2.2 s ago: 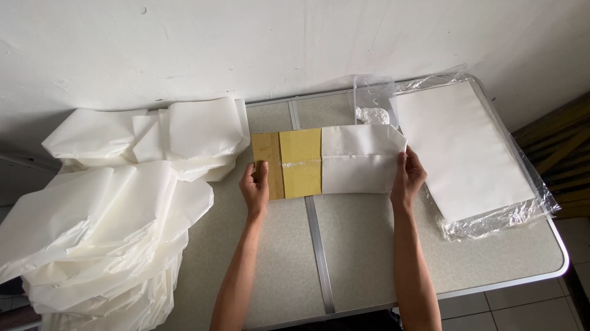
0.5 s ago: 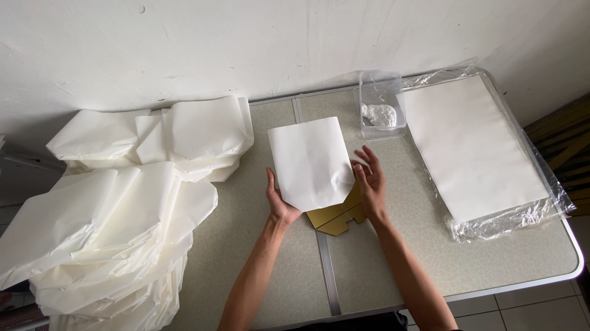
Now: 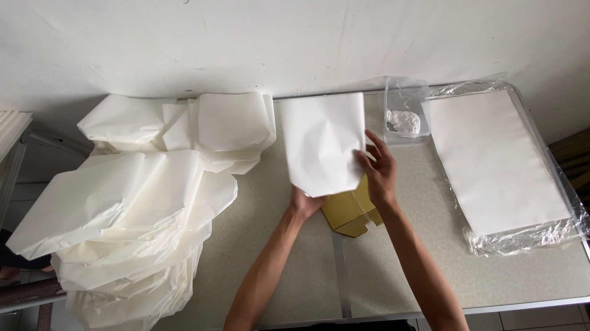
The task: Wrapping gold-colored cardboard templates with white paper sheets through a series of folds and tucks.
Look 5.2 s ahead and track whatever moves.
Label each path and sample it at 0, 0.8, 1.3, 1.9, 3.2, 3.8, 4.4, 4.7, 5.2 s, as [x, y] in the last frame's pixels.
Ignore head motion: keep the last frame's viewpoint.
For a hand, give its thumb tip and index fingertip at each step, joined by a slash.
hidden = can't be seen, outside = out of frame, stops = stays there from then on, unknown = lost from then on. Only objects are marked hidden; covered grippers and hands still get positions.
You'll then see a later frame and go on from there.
gold cardboard template: [350, 208] [350, 208] [350, 208] [350, 208] [345, 146] [340, 136] [339, 164] stops
folded white paper bag: [324, 143] [210, 124] [215, 123] stops
white paper sheet: [496, 159] [496, 159] [496, 159] [496, 159] [419, 153] [352, 178] [344, 198] stops
left hand: [303, 151]/[328, 151] [309, 163]/[320, 169] [316, 163]/[336, 163] [319, 167]/[338, 165] [312, 168]/[319, 168] [311, 175]/[319, 179] [345, 194]/[343, 196] [311, 166]/[298, 154] [313, 170]/[300, 154]
right hand: [358, 153]/[368, 131] [244, 122]/[247, 110] [350, 129]/[340, 121] [439, 156]/[456, 141] [382, 169]/[378, 169] [327, 222]/[321, 221] [373, 168]/[371, 158] [364, 176]/[369, 163] [365, 173]/[368, 162]

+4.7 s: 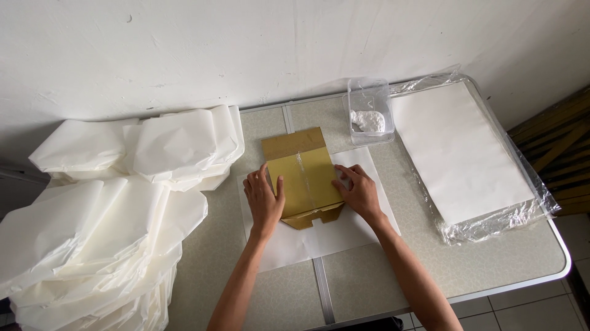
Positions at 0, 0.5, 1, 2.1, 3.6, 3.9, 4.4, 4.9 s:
left hand: [278, 178]/[266, 167] [283, 181]/[269, 165] [280, 179]/[272, 173] [277, 178]/[272, 181] [278, 179]/[272, 184] [281, 180]/[272, 184] [291, 226]/[273, 184] [295, 222]/[277, 178]
right hand: [334, 181]/[338, 167] [335, 178]/[337, 167] [338, 177]/[340, 171] [340, 176]/[342, 175] [341, 179]/[339, 164] [323, 188]/[319, 173] [321, 188]/[315, 171] [319, 183]/[317, 165]

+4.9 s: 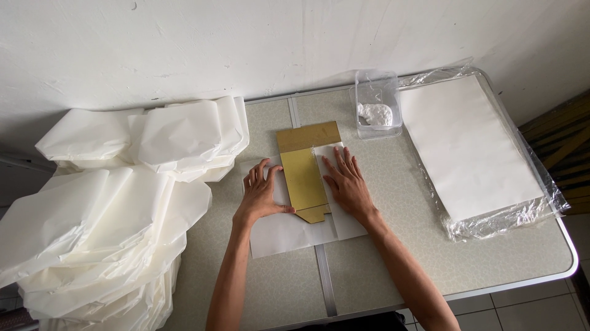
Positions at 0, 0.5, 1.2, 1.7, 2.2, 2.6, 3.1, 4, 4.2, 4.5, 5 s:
white paper sheet: [318, 202] [319, 202] [319, 202] [320, 203] [317, 198] [313, 197] [313, 197] [312, 190] stops
left hand: [298, 215]/[281, 170] [299, 215]/[282, 169] [321, 183]/[312, 160] [337, 152]/[346, 147] [335, 154]/[341, 153] [333, 156]/[338, 150] [333, 156]/[338, 148] [328, 150]/[338, 145] [328, 151]/[335, 146] [327, 150]/[335, 146] [327, 150]/[330, 145]
right hand: [323, 176]/[321, 158] [323, 178]/[322, 156] [324, 179]/[321, 157] [325, 179]/[326, 157] [330, 236]/[329, 201] [348, 221]/[343, 196] [337, 151]/[347, 141] [342, 169]/[351, 130] [343, 184]/[348, 138] [345, 213]/[345, 154] [351, 183]/[347, 162]

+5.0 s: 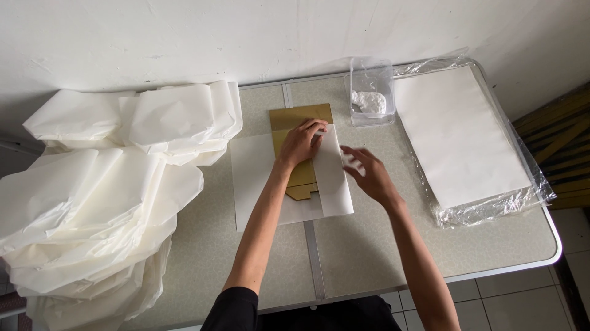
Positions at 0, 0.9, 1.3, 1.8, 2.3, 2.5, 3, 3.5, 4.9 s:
left hand: [321, 138]/[324, 132] [289, 169]/[280, 148] stops
right hand: [344, 170]/[341, 148] [316, 164]/[308, 145] [331, 144]/[326, 133] [343, 123]/[361, 104] [318, 155]/[312, 130] [316, 154]/[312, 130] [312, 153]/[308, 131] [313, 154]/[310, 130] [313, 151]/[308, 125]

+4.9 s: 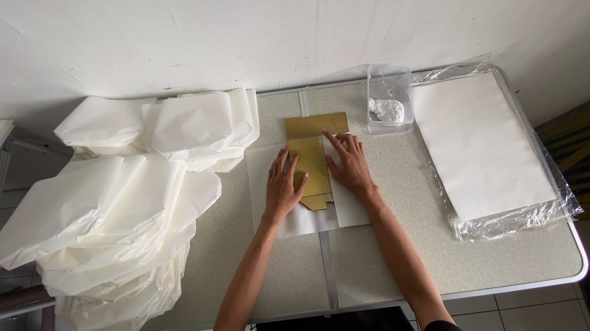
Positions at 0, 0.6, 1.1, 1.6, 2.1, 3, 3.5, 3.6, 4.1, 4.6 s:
right hand: [328, 156]/[324, 131] [328, 156]/[321, 137] [329, 157]/[325, 132] [328, 156]/[326, 144] [326, 157]/[327, 149] [337, 156]/[329, 151] [343, 154]/[328, 151] [343, 155]/[330, 156] [345, 153]/[329, 153] [344, 155]/[327, 161]

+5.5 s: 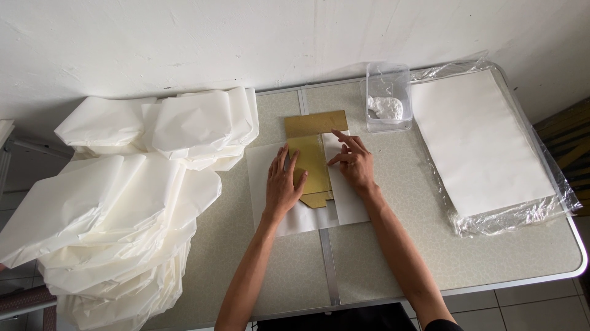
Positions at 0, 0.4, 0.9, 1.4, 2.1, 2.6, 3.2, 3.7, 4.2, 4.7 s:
left hand: [307, 173]/[299, 151] [307, 173]/[299, 151] [307, 173]/[299, 151] [308, 172]/[299, 151] [307, 171]/[298, 150] [307, 171]/[299, 150] [307, 172]/[299, 151] [307, 172]/[299, 151] [307, 173]/[300, 154] [335, 200]/[336, 185]
right hand: [344, 145]/[329, 164] [344, 146]/[331, 164] [339, 155]/[329, 169] [340, 158]/[329, 166] [343, 148]/[327, 139] [351, 144]/[335, 129] [325, 160]/[327, 131] [350, 147]/[338, 130] [343, 151]/[331, 135] [345, 146]/[338, 132]

